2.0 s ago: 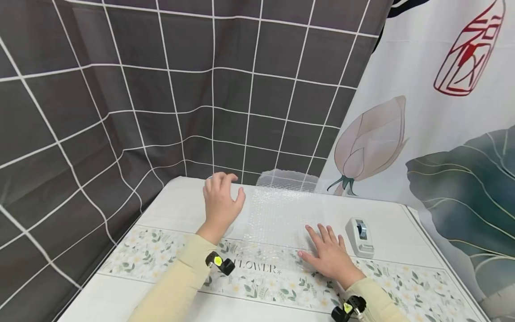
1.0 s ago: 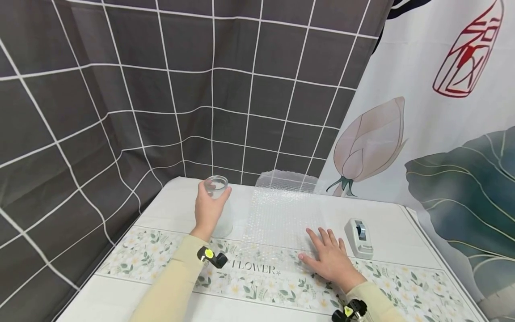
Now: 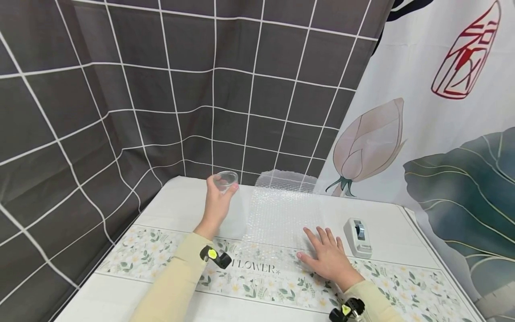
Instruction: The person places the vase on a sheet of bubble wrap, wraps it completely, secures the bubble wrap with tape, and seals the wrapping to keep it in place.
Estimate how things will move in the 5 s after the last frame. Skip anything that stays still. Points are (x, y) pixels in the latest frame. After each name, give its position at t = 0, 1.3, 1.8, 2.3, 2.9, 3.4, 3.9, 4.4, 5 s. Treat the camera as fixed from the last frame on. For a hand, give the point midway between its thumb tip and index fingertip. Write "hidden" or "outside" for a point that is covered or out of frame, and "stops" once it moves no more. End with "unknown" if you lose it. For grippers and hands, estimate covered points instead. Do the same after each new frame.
frosted glass vase: (230, 205) (273, 218) (278, 220) (280, 218) (284, 219) (283, 228) (293, 238) stops
left hand: (231, 180) (265, 193) (268, 195) (267, 195) (268, 196) (285, 218) (291, 236) (288, 238) (287, 249)

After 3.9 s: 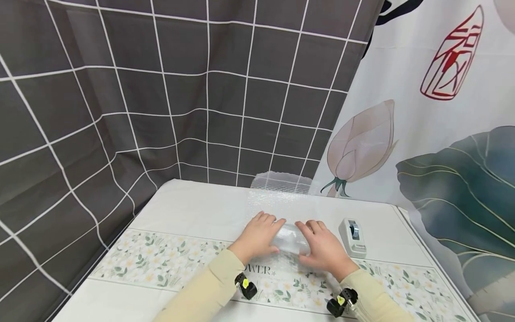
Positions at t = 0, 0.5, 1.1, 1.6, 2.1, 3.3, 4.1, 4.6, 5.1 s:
frosted glass vase: (288, 239) (287, 241) (286, 242) (286, 243) (285, 243) (284, 249) (288, 253) stops
left hand: (286, 236) (283, 239) (282, 250) (278, 246) (278, 243) (275, 240) (287, 257) (291, 251) (289, 251)
right hand: (303, 239) (300, 241) (296, 249) (297, 252) (299, 247) (300, 249) (302, 250) (301, 250) (297, 247)

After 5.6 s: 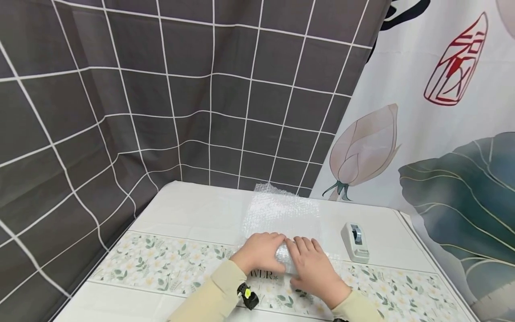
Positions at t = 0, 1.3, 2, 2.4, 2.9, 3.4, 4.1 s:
clear bubble wrap sheet: (282, 230) (283, 233) (283, 234) (283, 235) (281, 239) (280, 243) (280, 244)
left hand: (289, 256) (278, 254) (274, 251) (274, 252) (274, 255) (272, 259) (267, 256)

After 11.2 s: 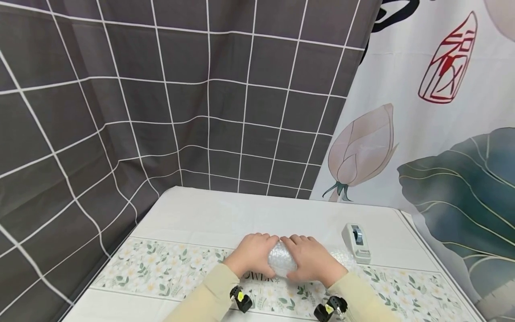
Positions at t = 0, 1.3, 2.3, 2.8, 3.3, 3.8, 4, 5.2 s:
frosted glass vase: (281, 259) (280, 254) (276, 247) (274, 241) (281, 234) stops
clear bubble wrap sheet: (282, 259) (284, 254) (278, 247) (278, 240) (288, 232) stops
left hand: (279, 260) (280, 258) (275, 248) (272, 240) (271, 236) stops
right hand: (288, 258) (292, 256) (289, 246) (289, 237) (355, 234) (367, 250) (366, 250) (374, 252)

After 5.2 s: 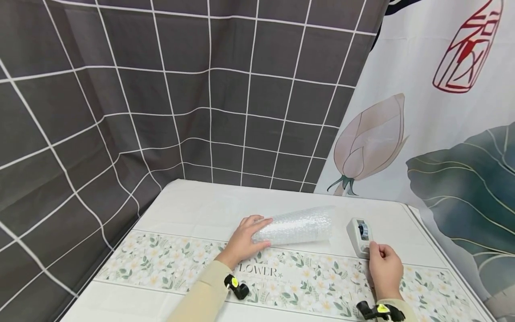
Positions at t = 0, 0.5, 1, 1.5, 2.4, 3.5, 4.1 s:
strip of clear tape: (369, 239) (371, 249) (371, 250) (369, 251) (368, 252) (363, 255) (324, 255)
right hand: (380, 249) (383, 256) (379, 260) (376, 261) (375, 259) (366, 262) (326, 261)

